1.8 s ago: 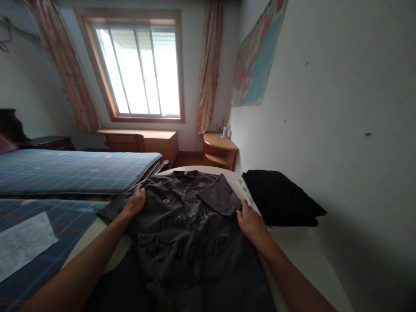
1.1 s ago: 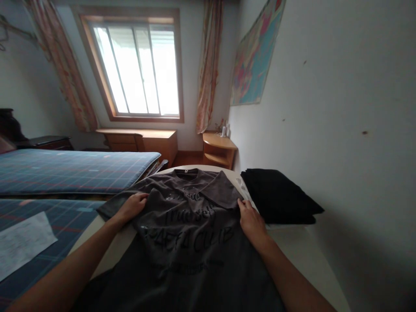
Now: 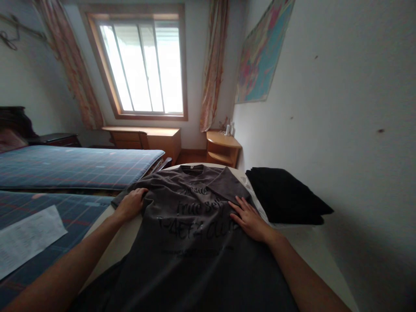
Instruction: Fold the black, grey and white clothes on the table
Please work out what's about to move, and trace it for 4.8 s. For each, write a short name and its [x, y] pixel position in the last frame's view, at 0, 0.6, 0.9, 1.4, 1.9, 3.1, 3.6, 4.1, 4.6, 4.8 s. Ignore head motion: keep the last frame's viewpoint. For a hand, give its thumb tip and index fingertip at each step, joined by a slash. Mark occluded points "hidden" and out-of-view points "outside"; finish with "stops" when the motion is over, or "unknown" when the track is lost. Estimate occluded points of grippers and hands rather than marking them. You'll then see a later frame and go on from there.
dark grey printed T-shirt: [198, 225] [198, 225] [196, 224] [198, 223] [196, 228] [194, 234] [193, 235] [195, 234] [196, 240] [198, 238]
left hand: [146, 197]/[149, 191] [152, 197]/[151, 191] [136, 196]/[138, 194] [178, 210]/[178, 210] [189, 259]/[190, 262] unknown

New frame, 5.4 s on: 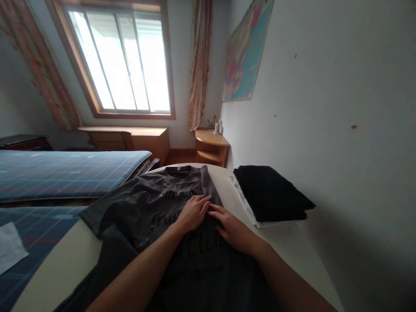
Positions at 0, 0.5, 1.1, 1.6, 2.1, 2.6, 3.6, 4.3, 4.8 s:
dark grey printed T-shirt: [185, 243] [184, 243] [177, 241] [176, 241] [178, 244] [178, 243] [179, 229] [177, 240] [182, 240]
left hand: [209, 202]/[211, 196] [200, 193]/[204, 192] [185, 194]/[186, 190] [186, 196]/[185, 190] [194, 202]/[202, 195] [203, 200]/[207, 201] [213, 250]/[220, 244] [204, 305]/[213, 296] outside
right hand: [219, 227]/[205, 211] [220, 243]/[220, 235] outside/[203, 302] [196, 270]/[193, 260] [199, 259]/[186, 245] [211, 244]/[218, 246] [267, 297]/[260, 280] [230, 251]/[227, 245] [223, 224]/[224, 219]

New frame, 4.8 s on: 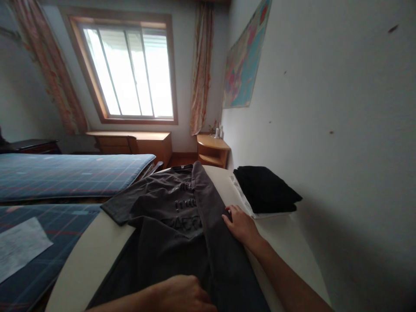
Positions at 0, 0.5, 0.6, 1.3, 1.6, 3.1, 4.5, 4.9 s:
dark grey printed T-shirt: [190, 227] [191, 228] [191, 227] [200, 241] [203, 243] [196, 236] [200, 230] [198, 230]
right hand: [225, 215]/[226, 211] [226, 214]/[223, 209] [226, 214]/[223, 208] [246, 226]/[239, 221] [246, 223]/[242, 222] [210, 189]/[214, 184] [211, 188]/[216, 183] [190, 204]/[186, 201]

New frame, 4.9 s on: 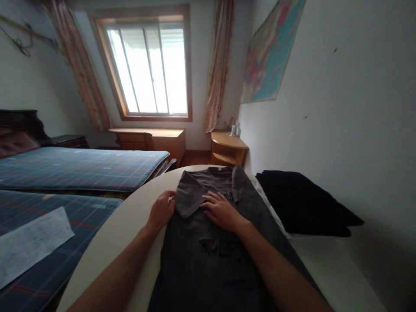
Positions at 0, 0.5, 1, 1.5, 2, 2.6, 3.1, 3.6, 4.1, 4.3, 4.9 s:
dark grey printed T-shirt: [214, 244] [214, 245] [215, 244] [215, 244] [216, 245] [222, 246] [223, 245] [235, 242] [234, 242] [231, 241] [220, 233]
left hand: [172, 200]/[177, 195] [173, 206]/[175, 198] [172, 209]/[180, 199] [176, 202]/[178, 198] [178, 202]/[180, 196] [199, 222]/[209, 216] [200, 226]/[202, 224] [222, 250]/[225, 235] [226, 261]/[223, 234] [223, 259]/[220, 226] [204, 239]/[198, 235]
right hand: [206, 212]/[201, 208] [203, 214]/[196, 208] [210, 207]/[204, 201] [212, 201]/[210, 194] [203, 209]/[203, 199] [206, 199]/[203, 191] [210, 201]/[206, 187] [223, 198]/[215, 189] [214, 204]/[219, 193] [211, 202]/[217, 191] [209, 196]/[211, 189]

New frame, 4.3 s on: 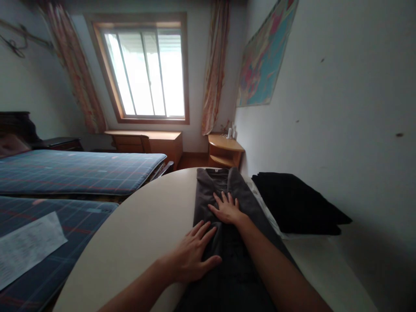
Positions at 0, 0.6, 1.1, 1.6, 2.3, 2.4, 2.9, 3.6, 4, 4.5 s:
dark grey printed T-shirt: [228, 243] [217, 235] [219, 229] [220, 224] [224, 239] [224, 239] [224, 234] [225, 240] [225, 241] [223, 257]
left hand: [220, 260]/[217, 228] [201, 241]/[195, 237] [209, 288]/[218, 243] [199, 238]/[204, 236] [195, 235]/[201, 228] [194, 234]/[201, 227] [227, 280]/[241, 273] outside outside outside
right hand: [208, 204]/[214, 193] [206, 198]/[208, 191] [224, 230]/[218, 214] [219, 255]/[209, 251] outside outside [237, 280]/[236, 283] [237, 242]/[229, 230] [235, 242]/[229, 220] [240, 274]/[234, 249]

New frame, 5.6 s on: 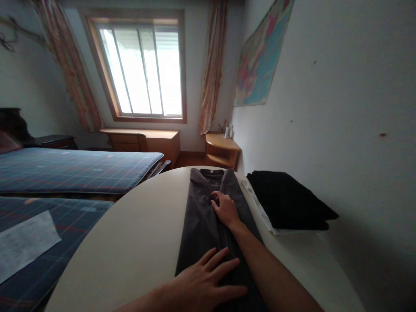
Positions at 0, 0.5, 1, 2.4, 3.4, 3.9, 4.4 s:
dark grey printed T-shirt: [216, 236] [222, 236] [222, 239] [214, 246] [210, 233] [208, 231] [211, 237]
left hand: [227, 308]/[247, 291] [217, 278]/[229, 251] [217, 294]/[228, 249] [198, 232]/[202, 215] [193, 227]/[201, 221] [193, 228]/[201, 222] [197, 223]/[203, 218]
right hand: [213, 201]/[211, 195] [208, 203]/[210, 194] [213, 201]/[211, 195] [208, 210]/[210, 208] [200, 177]/[200, 173] [191, 177]/[187, 177] [194, 181]/[194, 179]

